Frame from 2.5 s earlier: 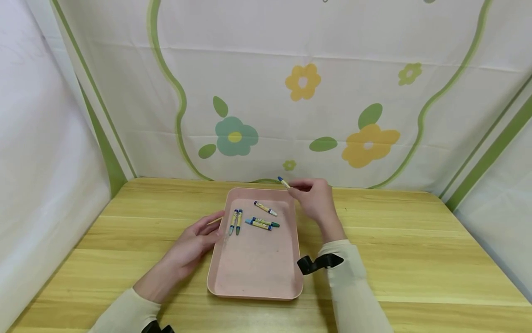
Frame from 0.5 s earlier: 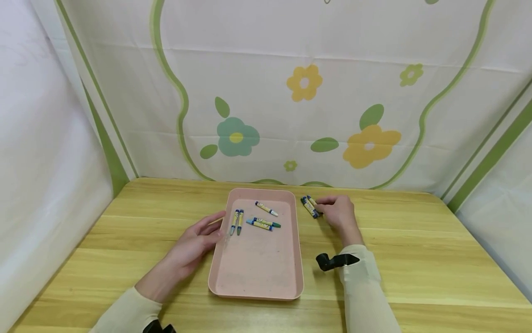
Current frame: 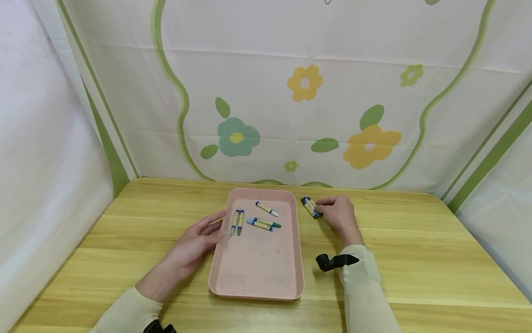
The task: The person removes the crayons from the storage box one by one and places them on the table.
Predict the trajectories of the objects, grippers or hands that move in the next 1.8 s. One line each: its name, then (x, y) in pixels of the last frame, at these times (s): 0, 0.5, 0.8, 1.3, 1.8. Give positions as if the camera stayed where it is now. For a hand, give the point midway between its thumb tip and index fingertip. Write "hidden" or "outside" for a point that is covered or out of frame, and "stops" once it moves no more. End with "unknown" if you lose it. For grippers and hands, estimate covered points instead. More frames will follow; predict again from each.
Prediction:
right hand: (316, 206) (316, 205) (316, 200) (312, 190) (311, 184)

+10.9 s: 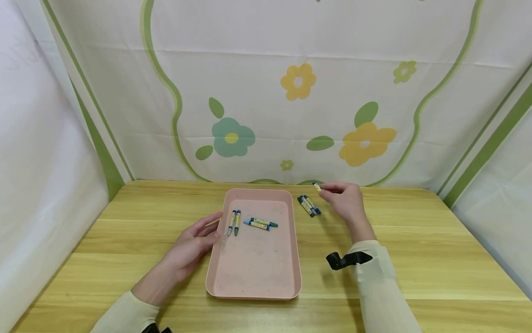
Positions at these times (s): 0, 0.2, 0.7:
white crayon: (319, 189) (320, 192) (316, 199)

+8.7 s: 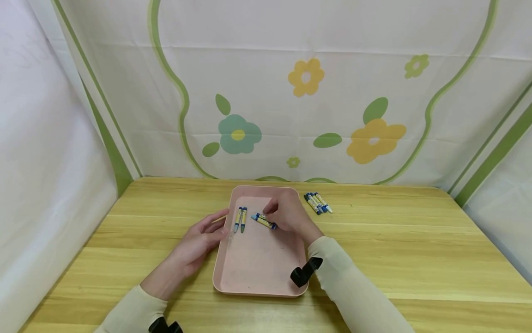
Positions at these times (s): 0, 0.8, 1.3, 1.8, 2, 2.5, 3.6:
dark green crayon: (269, 218) (267, 210) (275, 202) (282, 200) (285, 199) (299, 194) (328, 192)
right hand: (263, 217) (263, 209) (270, 199) (276, 197) (280, 196) (297, 191) (325, 187)

